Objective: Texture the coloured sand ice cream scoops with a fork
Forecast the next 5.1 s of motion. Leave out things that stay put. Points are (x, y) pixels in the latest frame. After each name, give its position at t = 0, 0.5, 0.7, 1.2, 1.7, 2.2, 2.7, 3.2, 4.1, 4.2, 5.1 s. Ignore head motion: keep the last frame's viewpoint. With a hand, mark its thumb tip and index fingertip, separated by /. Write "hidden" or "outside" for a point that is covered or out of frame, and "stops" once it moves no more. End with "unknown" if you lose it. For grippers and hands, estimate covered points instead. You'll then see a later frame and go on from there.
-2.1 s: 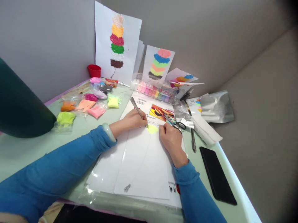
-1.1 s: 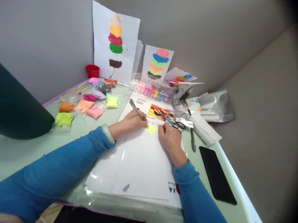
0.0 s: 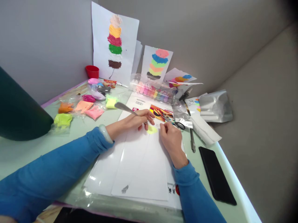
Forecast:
metal fork: (133, 113) (167, 139) (174, 132) (175, 128) (175, 128) (176, 128) (176, 129) (172, 130) (175, 127) stops
left hand: (148, 121)/(155, 119) (146, 125)/(147, 122) (151, 125)/(150, 125) (153, 124)/(149, 126) (139, 120)/(144, 122) (141, 123)/(147, 123) stops
right hand: (162, 125)/(162, 129) (154, 129)/(151, 125) (164, 123)/(157, 126) (162, 122)/(161, 126) (164, 123)/(164, 125) (167, 124)/(165, 122) (172, 124)/(165, 133) (161, 132)/(158, 135) (164, 124)/(160, 133) (163, 125)/(160, 134) (166, 124)/(163, 134)

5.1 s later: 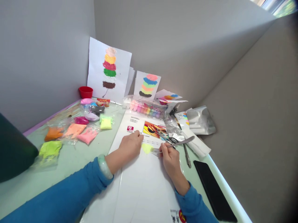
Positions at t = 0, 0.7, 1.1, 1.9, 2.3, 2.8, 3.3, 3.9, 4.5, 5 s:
metal fork: (172, 146) (172, 145) (171, 145) (172, 146) (174, 147) (170, 154) (150, 134) (135, 127) stops
left hand: (139, 142)/(141, 141) (139, 142)/(140, 141) (139, 142)/(141, 141) (139, 142)/(141, 141) (141, 142)/(145, 139) (153, 148)/(153, 150) (148, 138)/(149, 141) (142, 131)/(143, 137) (143, 133)/(142, 140) (140, 134)/(141, 136)
right hand: (162, 143)/(160, 153) (162, 143)/(160, 152) (161, 144)/(158, 153) (161, 144)/(158, 152) (162, 144)/(159, 151) (158, 150)/(155, 147) (160, 146)/(158, 144) (159, 145)/(158, 143) stops

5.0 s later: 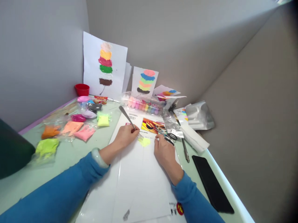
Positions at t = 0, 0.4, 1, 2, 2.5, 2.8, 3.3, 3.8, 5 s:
metal fork: (131, 123) (134, 126) (136, 127) (132, 125) (134, 126) (132, 124) (132, 123) (132, 124) (140, 142)
left hand: (138, 131)/(139, 132) (140, 134)/(141, 135) (138, 135)/(140, 135) (136, 132)/(137, 134) (139, 134)/(140, 135) (137, 132)/(137, 133) (138, 131)/(139, 132) (136, 132)/(137, 133) (145, 134)/(139, 140)

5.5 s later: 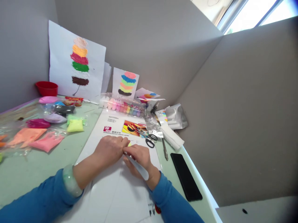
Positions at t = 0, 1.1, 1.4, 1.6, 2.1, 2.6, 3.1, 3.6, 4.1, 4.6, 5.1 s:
metal fork: (131, 159) (112, 127) (109, 126) (107, 127) (113, 131) (111, 130) (110, 130) (108, 127) stops
left hand: (126, 142)/(122, 147) (119, 132)/(122, 133) (120, 131)/(122, 134) (119, 132)/(121, 136) (119, 138)/(121, 141) (116, 136)/(117, 138) (116, 135)/(118, 137) (113, 135)/(117, 135) stops
right hand: (125, 157)/(122, 152) (142, 139)/(139, 146) (137, 141)/(138, 147) (137, 142)/(138, 147) (137, 142)/(138, 147) (136, 142)/(138, 147) (136, 143)/(137, 147) (135, 143)/(137, 148) (136, 143)/(137, 148) (136, 143)/(137, 148) (134, 146)/(135, 149)

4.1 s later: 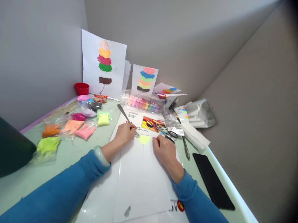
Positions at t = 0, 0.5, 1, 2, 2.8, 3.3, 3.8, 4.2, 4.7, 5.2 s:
left hand: (133, 129)/(136, 130) (133, 129)/(136, 130) (132, 129)/(135, 129) (132, 129)/(134, 130) (134, 128)/(134, 136) (133, 129)/(135, 131) (133, 129)/(135, 133) (133, 129)/(135, 134) (133, 129)/(135, 133) (131, 129)/(133, 130)

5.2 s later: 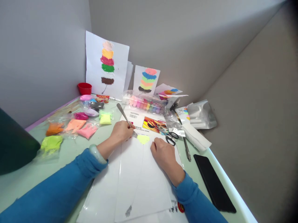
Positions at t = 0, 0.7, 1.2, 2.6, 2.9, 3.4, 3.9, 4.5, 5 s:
metal fork: (128, 121) (127, 121) (129, 122) (129, 120) (154, 130) (171, 141) (165, 135) (156, 148) (155, 149)
left hand: (132, 129)/(134, 130) (132, 129)/(134, 130) (134, 129)/(135, 132) (133, 128)/(136, 130) (148, 135)/(146, 140) (151, 142)/(146, 148) (133, 132)/(134, 133) stops

